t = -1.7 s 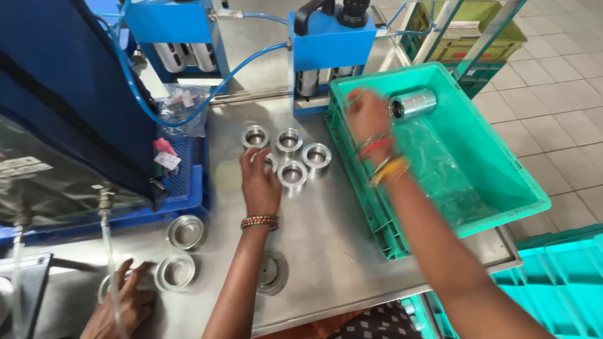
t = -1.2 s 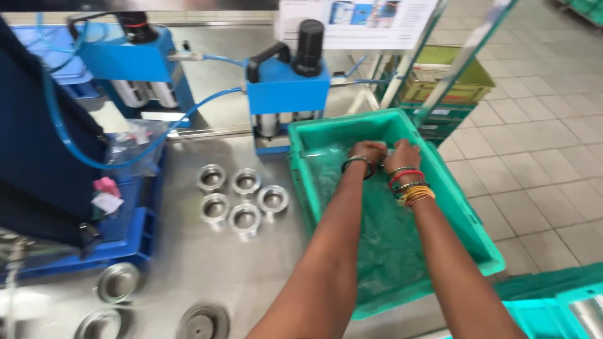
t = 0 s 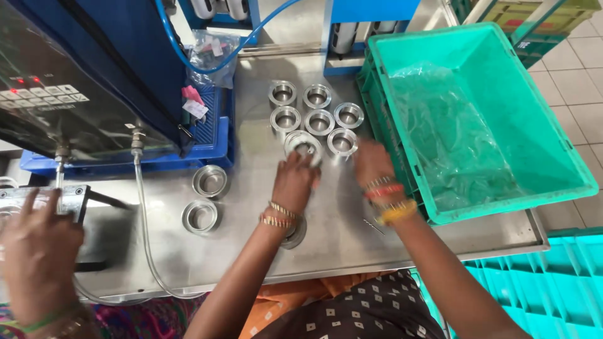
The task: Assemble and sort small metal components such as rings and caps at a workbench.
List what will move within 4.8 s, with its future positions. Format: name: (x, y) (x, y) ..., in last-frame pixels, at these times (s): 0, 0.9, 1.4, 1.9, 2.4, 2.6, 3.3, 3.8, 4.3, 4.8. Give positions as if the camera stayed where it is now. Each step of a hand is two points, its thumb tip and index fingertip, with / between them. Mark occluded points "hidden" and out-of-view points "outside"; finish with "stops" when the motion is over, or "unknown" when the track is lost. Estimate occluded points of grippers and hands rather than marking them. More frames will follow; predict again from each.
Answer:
steel cup: (302, 147) (296, 168) stops
steel cup: (343, 142) (343, 142) (343, 142) (343, 142) (343, 142) (343, 142) (343, 142) (341, 165) (344, 166) (333, 204)
steel cup: hidden (318, 191) (318, 191) (318, 191) (317, 194) (322, 193) (329, 221) (311, 233) stops
thin metal pin: (373, 226) (343, 211) (324, 192) (328, 177) (345, 184) (343, 190) (351, 154) (358, 150) (363, 161) (321, 168)
left hand: (312, 181)/(315, 184) (338, 222)/(337, 220) (299, 216)/(297, 208) (302, 214)/(304, 209) (321, 210)/(326, 198) (333, 211)/(331, 201) (341, 205)/(333, 199) (341, 181)/(346, 171) (353, 181)/(351, 173) (334, 200)/(325, 191)
right hand: (358, 159)/(361, 158) (353, 205)/(350, 204) (323, 194)/(318, 193) (324, 177)/(322, 177) (344, 185)/(343, 184) (346, 186)/(344, 185) (349, 156)/(350, 155) (357, 151)/(356, 149) (367, 159)/(365, 159) (322, 170)/(320, 168)

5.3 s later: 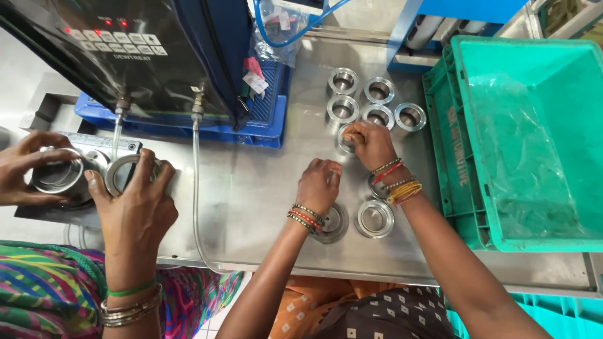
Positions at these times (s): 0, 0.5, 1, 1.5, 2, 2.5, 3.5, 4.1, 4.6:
steel cup: (378, 118) (378, 118) (378, 118) (378, 118) (392, 114) (384, 124) (357, 137) stops
steel cup: (410, 117) (410, 117) (410, 117) (410, 117) (410, 117) (410, 117) (399, 131) (397, 130) (387, 149)
steel cup: (349, 138) (351, 139) (352, 158) (368, 171) stops
thin metal pin: (348, 137) (362, 125) (376, 122) (393, 112) (403, 125) (403, 123) (404, 121) (409, 141) (365, 106)
left hand: (337, 173)/(338, 167) (351, 158)/(356, 147) (351, 150)/(338, 145) (363, 145)/(361, 143) (380, 139)/(390, 127) (381, 131)/(369, 120) (379, 144)/(385, 135) (393, 150)/(395, 142) (382, 158)/(384, 147)
right hand: (351, 133)/(345, 130) (361, 125)/(360, 121) (375, 123)/(376, 120) (393, 110)/(393, 108) (402, 124)/(405, 124) (409, 121)/(410, 120) (407, 118)/(407, 117) (415, 139)/(415, 137) (368, 108)/(365, 105)

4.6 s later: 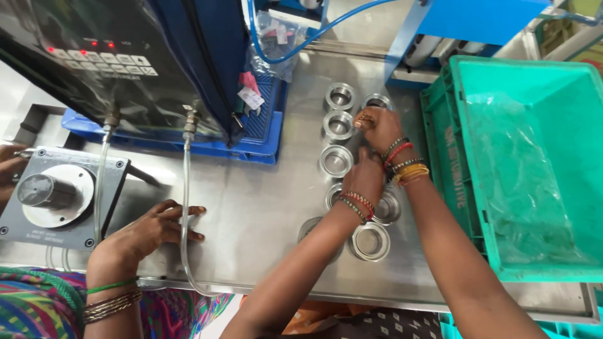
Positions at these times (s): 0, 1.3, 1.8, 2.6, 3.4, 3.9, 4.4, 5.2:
steel cup: (340, 97) (340, 97) (340, 97) (340, 97) (340, 97) (340, 97) (346, 114) (350, 120)
steel cup: (376, 104) (376, 104) (376, 104) (381, 115) (380, 145) (375, 158) stops
steel cup: (338, 125) (344, 140) (348, 149) (341, 160) stops
steel cup: (379, 165) (389, 190) stops
thin metal pin: (357, 121) (372, 113) (390, 118) (393, 108) (366, 102) (351, 117) (351, 107) (367, 107)
left hand: (374, 173)/(376, 162) (347, 143)/(342, 138) (343, 131)/(334, 136) (377, 139)/(383, 130) (373, 148)/(370, 139) (328, 141)/(330, 136) (339, 139)/(352, 125) (353, 133)/(352, 126)
right hand: (360, 123)/(357, 120) (375, 109)/(375, 113) (395, 118)/(391, 119) (393, 105)/(394, 105) (367, 103)/(365, 99) (358, 121)/(351, 116) (352, 105)/(353, 103) (365, 104)/(364, 105)

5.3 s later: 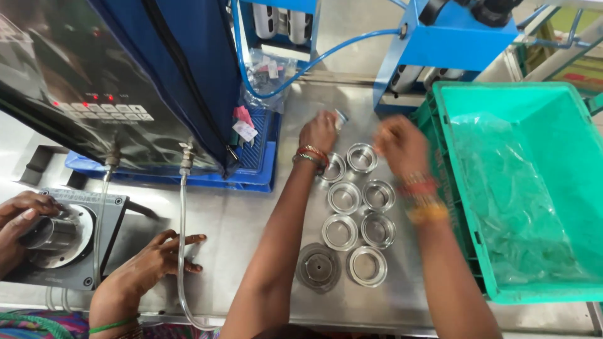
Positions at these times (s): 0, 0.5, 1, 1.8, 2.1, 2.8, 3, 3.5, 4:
steel cup: (334, 120) (341, 142) (322, 174) stops
steel cup: (339, 232) (339, 232) (339, 232) (339, 232) (339, 232) (339, 232) (348, 230) (360, 244) (309, 273)
steel cup: (378, 231) (378, 231) (378, 231) (374, 262) (342, 292) (310, 289) (311, 295) (306, 315) (201, 286)
steel cup: (367, 266) (367, 266) (327, 299) (301, 331) (239, 309) outside stops
thin metal pin: (379, 137) (386, 211) (398, 327) stops
left hand: (337, 121)/(331, 121) (331, 135)/(325, 128) (286, 285)/(298, 256) (336, 296)/(308, 248) (269, 266)/(241, 233) (322, 310)/(291, 246) (336, 293)/(309, 243) (334, 293)/(315, 248) (239, 271)/(242, 238)
right hand: (383, 132)/(381, 132) (381, 276)/(399, 246) (325, 316)/(325, 270) (357, 275)/(382, 252) (333, 305)/(340, 261) (307, 288)/(334, 246) (356, 270)/(348, 244) (344, 264)/(357, 230) (296, 299)/(314, 253)

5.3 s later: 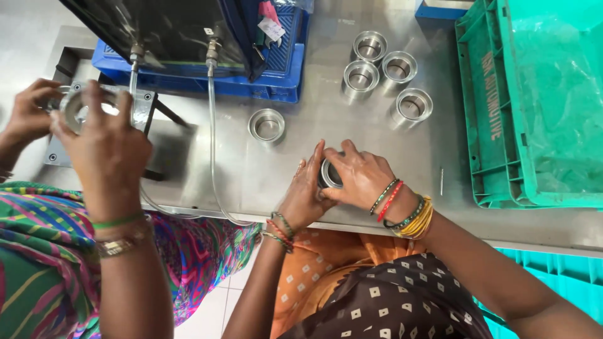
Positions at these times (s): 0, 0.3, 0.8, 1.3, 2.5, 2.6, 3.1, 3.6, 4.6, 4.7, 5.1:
steel cup: (399, 68) (399, 68) (399, 68) (399, 68) (399, 68) (399, 68) (399, 68) (399, 68) (392, 73) (393, 85) (349, 154)
steel cup: (361, 77) (361, 77) (361, 77) (361, 77) (361, 77) (361, 77) (362, 130) (308, 180) (341, 181) (336, 179) (256, 162)
steel cup: (334, 172) (332, 171) (328, 177) (268, 144) (39, 124) stops
steel cup: (414, 105) (414, 105) (414, 105) (362, 147) (333, 176) (336, 179) (301, 145) (261, 133) stops
left hand: (339, 204)/(318, 142) (340, 202)/(314, 140) (345, 201)/(318, 141) (291, 152)/(267, 116) (339, 205)/(316, 144) (350, 211)/(324, 147) (323, 156)/(302, 122) (324, 202)/(301, 145) (354, 197)/(336, 143) (356, 194)/(336, 141) (279, 173)/(268, 146)
right hand: (329, 197)/(323, 150) (319, 189)/(351, 157) (335, 166)/(345, 138) (358, 160)/(373, 123) (339, 199)/(338, 156) (341, 183)/(344, 153) (356, 141)/(371, 108) (328, 195)/(316, 150) (379, 99)/(390, 74) (383, 106)/(396, 80) (341, 168)/(350, 132)

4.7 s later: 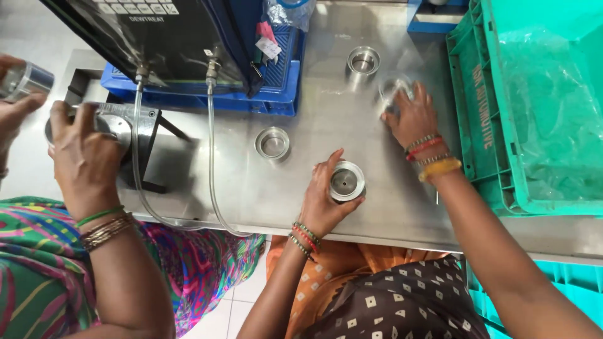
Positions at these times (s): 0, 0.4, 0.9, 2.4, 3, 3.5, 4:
green plastic crate with liner: (533, 108) (533, 108) (533, 108) (533, 108) (533, 108) (533, 108) outside
steel cup: (363, 62) (363, 62) (363, 62) (326, 168) (284, 147) (261, 177) (261, 177)
steel cup: (395, 94) (355, 160) (328, 177) (260, 140) stops
steel cup: (345, 181) (266, 167) (223, 167) (223, 167) (223, 167) (223, 167) hidden
left hand: (361, 200)/(340, 149) (284, 181)/(275, 154) (334, 214)/(307, 151) (321, 195)/(303, 142) (280, 205)/(281, 181) (307, 202)/(308, 188) (475, 154)/(502, 144)
right hand: (385, 115)/(397, 90) (346, 175)/(354, 140) (316, 198)/(335, 161) (322, 186)/(324, 153) (281, 165)/(287, 127) (366, 158)/(358, 145) (597, 181)/(587, 177)

